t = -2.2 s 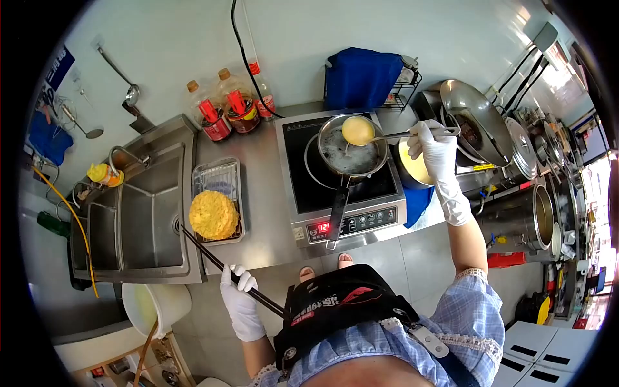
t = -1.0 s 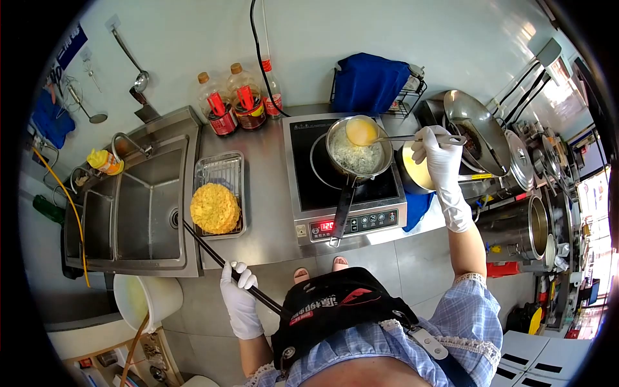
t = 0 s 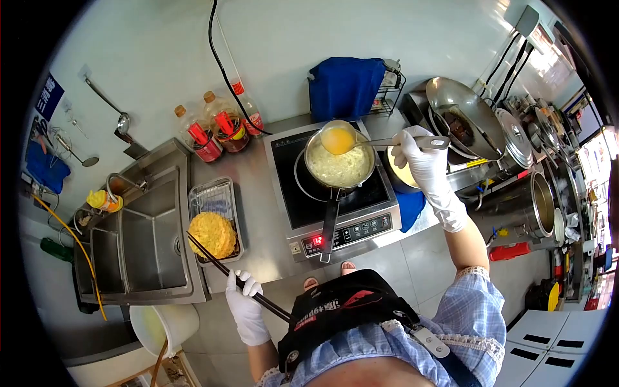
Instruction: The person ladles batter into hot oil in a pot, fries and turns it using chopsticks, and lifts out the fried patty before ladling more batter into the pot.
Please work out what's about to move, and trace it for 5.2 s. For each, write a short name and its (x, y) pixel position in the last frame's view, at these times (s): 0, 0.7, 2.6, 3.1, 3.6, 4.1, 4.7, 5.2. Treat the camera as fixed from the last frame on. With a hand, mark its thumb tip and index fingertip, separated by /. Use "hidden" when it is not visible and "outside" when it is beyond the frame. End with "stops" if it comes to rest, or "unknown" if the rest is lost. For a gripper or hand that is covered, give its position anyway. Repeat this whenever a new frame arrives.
metal ladle: (373, 142) (372, 134) (370, 134) (371, 132) (371, 130) (377, 130) (370, 128) (360, 123)
right hand: (400, 132)/(397, 144) (402, 126)/(397, 135) (401, 130)/(396, 134) (400, 130)/(397, 134) (399, 131)/(398, 136) (403, 132)/(405, 139) (395, 131)/(396, 135) (385, 128)/(385, 131)

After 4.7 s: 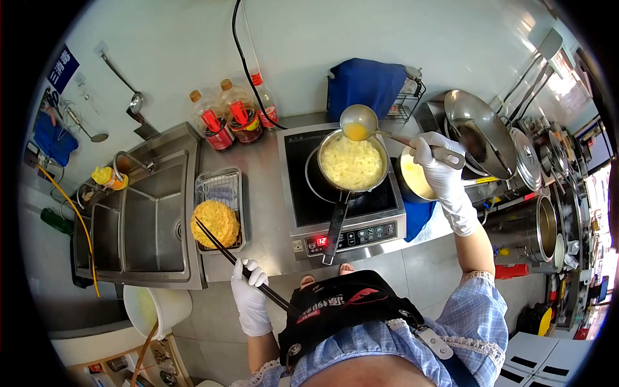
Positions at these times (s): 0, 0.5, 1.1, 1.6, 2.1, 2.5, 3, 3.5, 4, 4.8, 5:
metal ladle: (390, 135) (380, 129) (377, 128) (376, 131) (375, 130) (376, 130) (373, 130) (370, 129) (372, 130) (373, 168) (413, 165)
right hand: (415, 143)/(415, 146) (405, 138)/(405, 141) (402, 137)/(402, 141) (398, 143)/(401, 144) (395, 145)/(400, 145) (395, 150)/(400, 150) (392, 158)/(396, 154) (393, 166)/(391, 158) (391, 175)/(394, 173) (393, 203)/(393, 196) (453, 170)/(443, 175)

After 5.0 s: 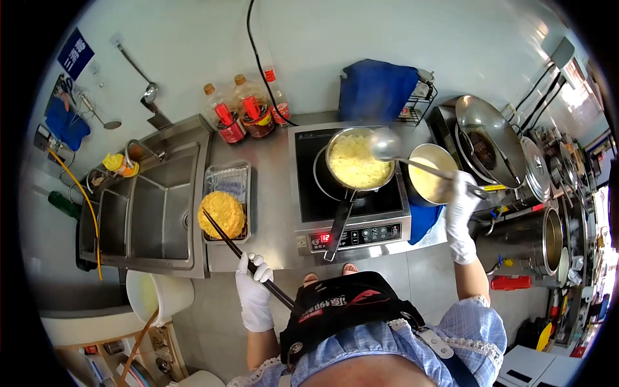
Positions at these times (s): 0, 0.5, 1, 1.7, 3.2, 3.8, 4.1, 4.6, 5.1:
metal ladle: (418, 164) (440, 196) (446, 194) stops
pair of long dark chopsticks: (251, 265) (254, 269) (235, 293) (144, 305) (121, 217) (124, 229) (151, 273) (240, 353) (352, 339)
left hand: (243, 253)/(249, 258) (250, 259)/(268, 253) (217, 280)/(238, 279) (134, 302)/(144, 286) (61, 154)/(56, 148) (54, 172)/(51, 168) (75, 209)/(72, 201) (149, 274)/(152, 272) (249, 247)/(257, 246)
right hand: (458, 173)/(448, 177) (458, 185)/(456, 188) (471, 196)/(473, 189) (160, 328)/(155, 297) (116, 223)/(123, 221) (126, 243)/(128, 239) (162, 301)/(158, 287) outside/(255, 381) (369, 379)/(370, 370)

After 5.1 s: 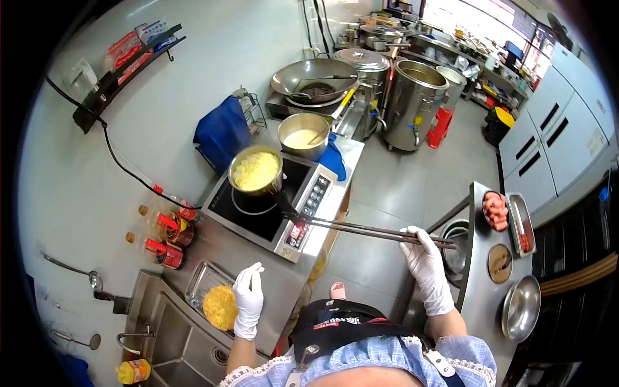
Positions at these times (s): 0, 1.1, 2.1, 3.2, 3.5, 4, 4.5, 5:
pair of long dark chopsticks: (375, 232) (286, 130) (283, 142) (289, 141) stops
left hand: (255, 274)/(259, 268) (289, 205)/(293, 205) (268, 233)/(271, 230) (266, 242)/(270, 239) (268, 240)/(271, 238) (269, 245)/(273, 243) (268, 246)/(272, 243) (264, 247)/(267, 243)
right hand: (422, 233)/(413, 229) (299, 129)/(292, 126) (297, 136)/(292, 136) (299, 117)/(296, 122) (297, 116)/(294, 121) (297, 113)/(295, 119) (300, 109)/(299, 115) (302, 141)/(296, 136)

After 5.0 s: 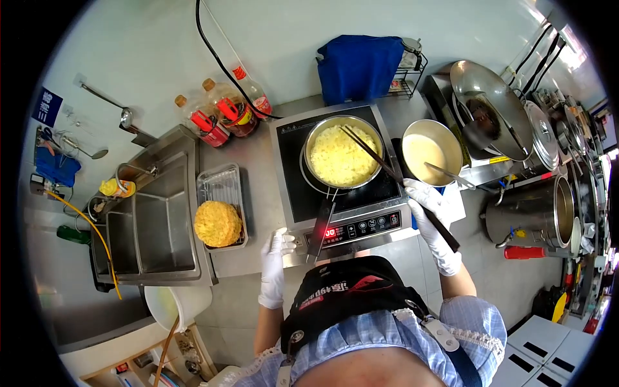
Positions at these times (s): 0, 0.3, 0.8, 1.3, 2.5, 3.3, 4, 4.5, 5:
pair of long dark chopsticks: (400, 183) (391, 186) (384, 184) (384, 186) (376, 188) (395, 193) (382, 185) (384, 187) (396, 205)
right hand: (409, 201)/(409, 190) (394, 204)/(395, 194) (390, 204)/(390, 194) (389, 202)/(388, 194) (384, 206)/(383, 196) (399, 212)/(399, 202) (387, 206)/(387, 197) (388, 208)/(388, 197) (397, 226)/(398, 217)

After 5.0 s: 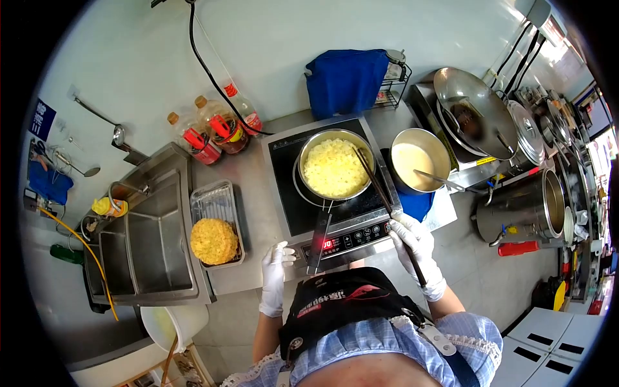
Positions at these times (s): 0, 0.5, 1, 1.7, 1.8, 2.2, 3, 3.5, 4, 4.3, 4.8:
pair of long dark chopsticks: (391, 211) (383, 207) (381, 202) (389, 210) (387, 212) (390, 215) (396, 224) (398, 215) (378, 193) stops
right hand: (394, 231)/(394, 223) (384, 227)/(386, 218) (384, 222)/(383, 211) (394, 231)/(393, 222) (389, 233)/(389, 224) (395, 235)/(394, 226) (398, 238)/(399, 229) (399, 230)/(400, 221) (385, 208)/(385, 199) stops

